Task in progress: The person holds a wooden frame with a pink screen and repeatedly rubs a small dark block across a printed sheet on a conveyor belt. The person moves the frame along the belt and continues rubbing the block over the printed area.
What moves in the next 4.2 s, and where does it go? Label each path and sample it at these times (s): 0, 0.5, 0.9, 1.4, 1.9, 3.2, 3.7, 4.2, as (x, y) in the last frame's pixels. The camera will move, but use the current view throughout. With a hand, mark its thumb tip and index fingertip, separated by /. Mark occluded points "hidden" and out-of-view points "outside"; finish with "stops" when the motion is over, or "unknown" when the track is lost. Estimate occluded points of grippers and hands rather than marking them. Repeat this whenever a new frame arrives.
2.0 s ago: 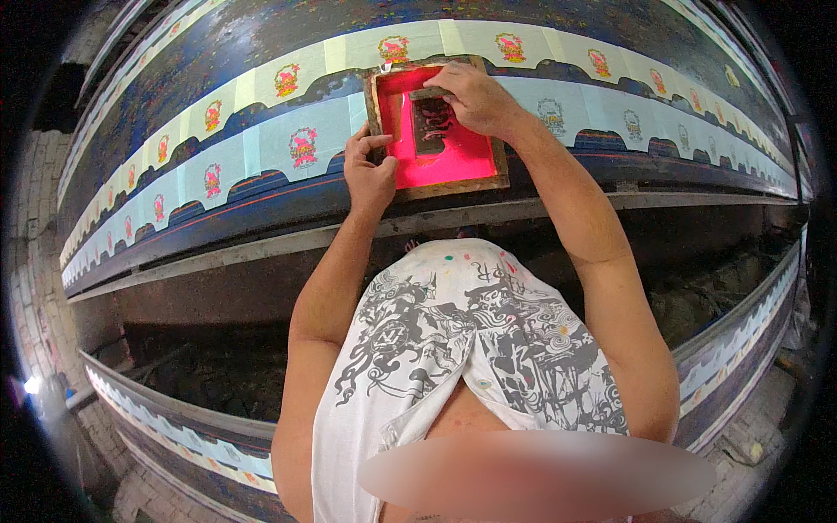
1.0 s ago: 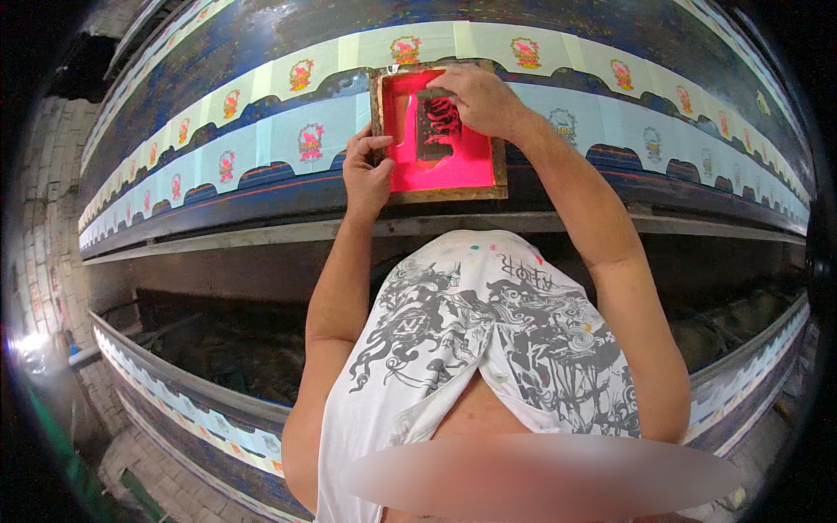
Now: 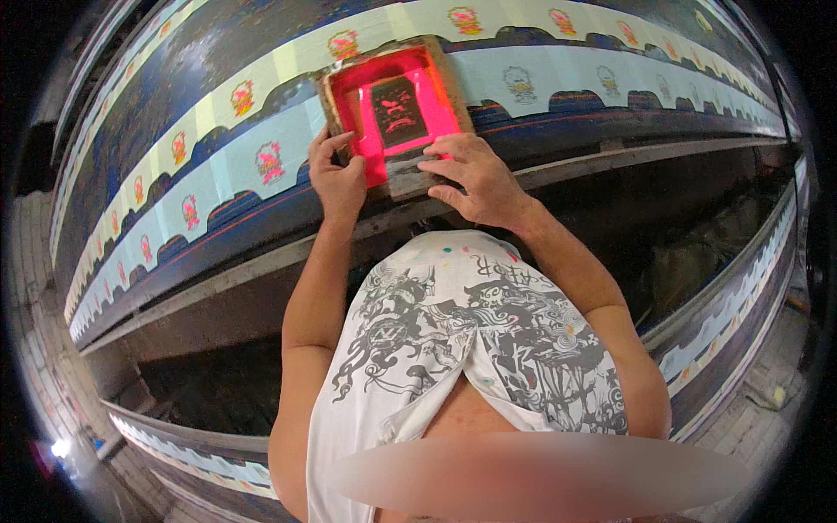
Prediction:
wooden screen frame with pink ink: (395, 112) (408, 117) (410, 125) (415, 124) (419, 94) (359, 124) (337, 138) (332, 139)
small dark squeegee block: (413, 175) (434, 182) (434, 182) (434, 182) (441, 147) (347, 173) (329, 102) (331, 197)
left hand: (355, 155)/(351, 134) (368, 164)/(363, 144) (371, 166)/(365, 148) (376, 163)/(371, 146) (382, 135)/(379, 113) (307, 150)/(306, 137) (294, 160)/(292, 148) (299, 163)/(291, 144)
right hand: (435, 190)/(425, 165) (483, 169)/(482, 149) (488, 175)/(486, 156) (484, 174)/(481, 156) (458, 176)/(442, 156) (357, 185)/(338, 169) (343, 106)/(317, 91) (337, 217)/(314, 198)

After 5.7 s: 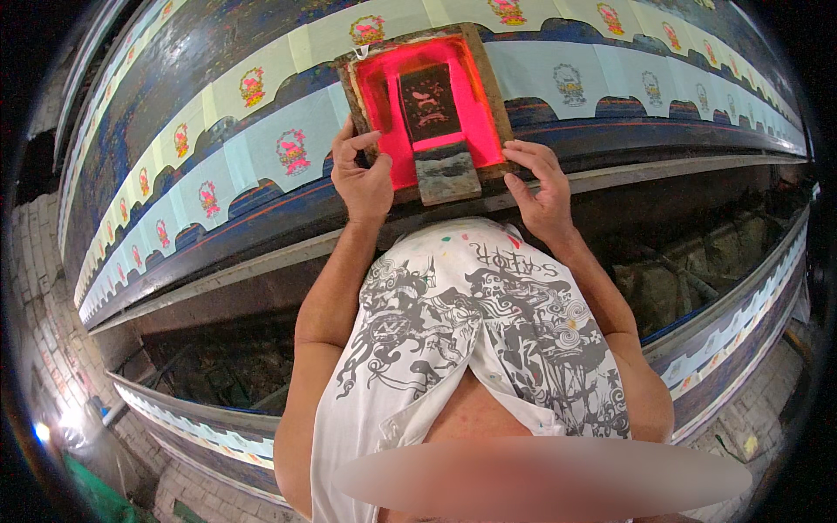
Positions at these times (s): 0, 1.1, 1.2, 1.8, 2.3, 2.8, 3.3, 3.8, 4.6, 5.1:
wooden screen frame with pink ink: (428, 111) (431, 133) (440, 136) (422, 110) (440, 114) (349, 172) stops
small dark squeegee block: (447, 175) (449, 174) (450, 154) (419, 165) (441, 88) (405, 172) (441, 167) stops
left hand: (382, 152)/(378, 136) (392, 161)/(393, 145) (393, 162)/(395, 144) (368, 143)/(371, 124) (382, 145)/(388, 127) (338, 170)/(329, 145) (318, 290)/(308, 274) (325, 306)/(334, 272) (323, 266)/(337, 241) (329, 239)/(339, 223)
right hand: (508, 177)/(506, 152) (472, 176)/(448, 164) (471, 155)/(447, 146) (435, 181)/(415, 164) (458, 99)/(433, 82) (421, 195)/(397, 173) (483, 290)/(482, 282) (485, 293)/(485, 287) (488, 294)/(487, 288) (476, 289)/(480, 286)

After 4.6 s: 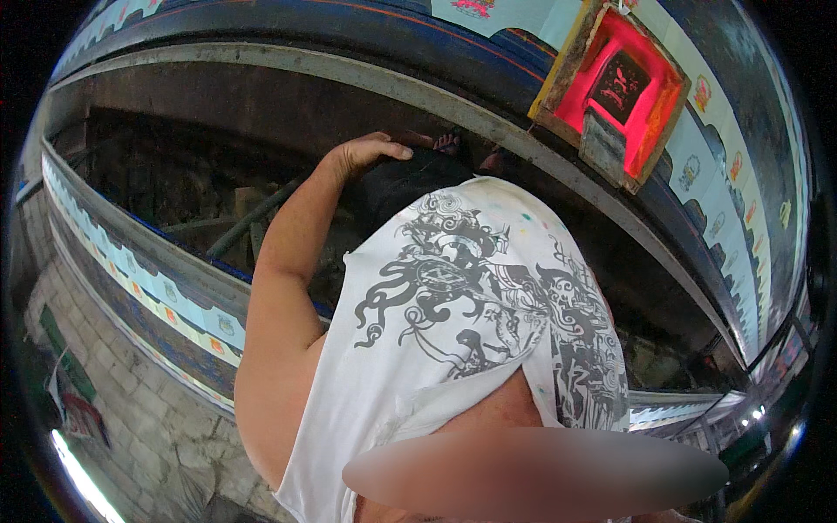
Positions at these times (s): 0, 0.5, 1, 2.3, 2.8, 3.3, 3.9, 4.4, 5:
wooden screen frame with pink ink: (615, 92) (615, 92) (615, 92) (615, 92) (615, 92) (615, 92) (615, 92) (615, 92) (484, 51)
left hand: (408, 161)/(423, 147) (428, 138)/(436, 130) (435, 148)/(441, 147) (393, 164)/(402, 164) (380, 160)/(384, 158) (389, 178)/(388, 168) (395, 148)/(397, 139) (457, 83)/(462, 71) (434, 50)/(428, 26)
right hand: (557, 273)/(554, 268) (561, 263)/(559, 261) (542, 258)/(546, 252) (567, 235)/(558, 226) (559, 231)/(555, 221) (558, 230)/(557, 213) (516, 175)/(510, 163) (526, 172)/(518, 164) (564, 180)/(571, 176)

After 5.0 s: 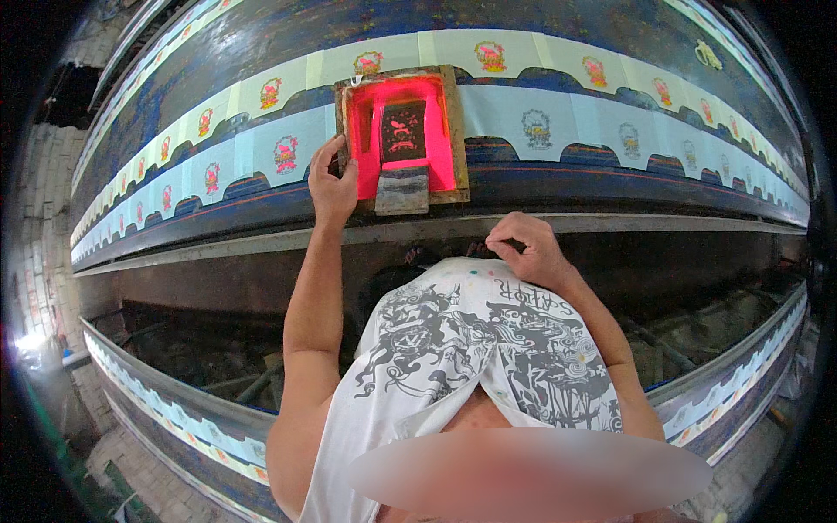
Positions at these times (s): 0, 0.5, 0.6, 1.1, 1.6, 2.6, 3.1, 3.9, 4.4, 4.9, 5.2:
wooden screen frame with pink ink: (403, 139) (416, 146) (419, 145) (415, 147) (478, 134) (476, 135) (501, 143) (508, 138) (507, 137) (478, 130) (502, 124)
small dark squeegee block: (403, 191) (403, 191) (403, 191) (403, 191) (403, 191) (497, 189) (514, 146) (513, 185) (505, 133) (475, 201) (495, 197)
left hand: (353, 158)/(342, 137) (371, 178)/(366, 148) (371, 180)/(368, 152) (365, 199)/(366, 181) (416, 170)/(420, 151) (412, 177)/(411, 166) (443, 173)/(445, 162) (449, 162)/(456, 145) (452, 158)/(449, 137) (416, 169)/(417, 143) (426, 165)/(430, 144)
right hand: (491, 244)/(495, 238) (488, 216)/(482, 195) (492, 216)/(489, 187) (487, 223)/(489, 194) (539, 204)/(539, 181) (494, 230)/(475, 209) (524, 151)/(502, 140) (533, 193)/(512, 182) (519, 146)/(497, 128) (487, 223)/(476, 200) (537, 200)/(542, 177)

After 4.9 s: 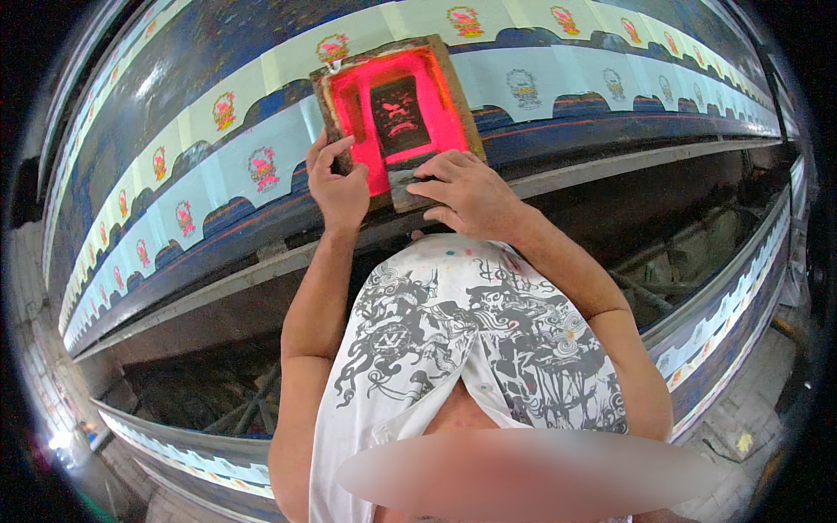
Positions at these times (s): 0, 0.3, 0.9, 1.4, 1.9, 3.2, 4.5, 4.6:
wooden screen frame with pink ink: (398, 119) (408, 113) (420, 117) (408, 118) (438, 120) (448, 123) (436, 100) (439, 99)
small dark squeegee block: (416, 188) (437, 180) (437, 180) (427, 186) (462, 152) (454, 136) (470, 162) (470, 162)
left hand: (354, 165)/(349, 140) (362, 161)/(360, 140) (373, 155)/(366, 138) (363, 163)/(356, 147) (396, 159)/(394, 145) (406, 161)/(406, 147) (389, 148)/(389, 133) (394, 146)/(395, 130)
right hand: (432, 209)/(415, 189) (481, 175)/(483, 150) (500, 175)/(498, 152) (464, 203)/(453, 179) (488, 153)/(467, 143) (482, 134)/(456, 124) (509, 157)/(508, 133) (512, 156)/(511, 132)

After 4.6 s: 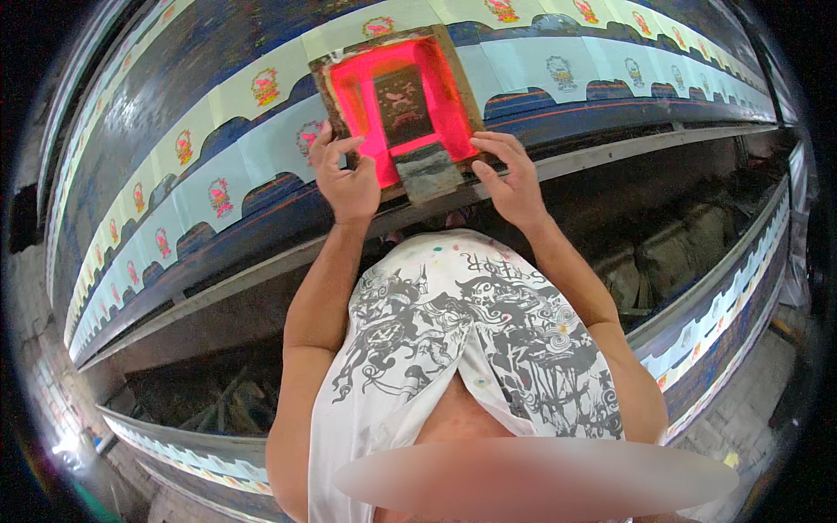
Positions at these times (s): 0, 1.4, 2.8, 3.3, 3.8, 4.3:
small dark squeegee block: (429, 174) (415, 159) (401, 67) (392, 173) (433, 182) (433, 182)
left hand: (358, 157)/(357, 143) (362, 147)/(359, 136) (345, 136)/(340, 115) (349, 148)/(341, 124) (354, 156)/(354, 137) (367, 155)/(364, 139)
right hand: (473, 167)/(472, 142) (441, 157)/(414, 148) (426, 73)/(394, 58) (419, 187)/(391, 170) (475, 183)/(479, 157) (487, 177)/(487, 154)

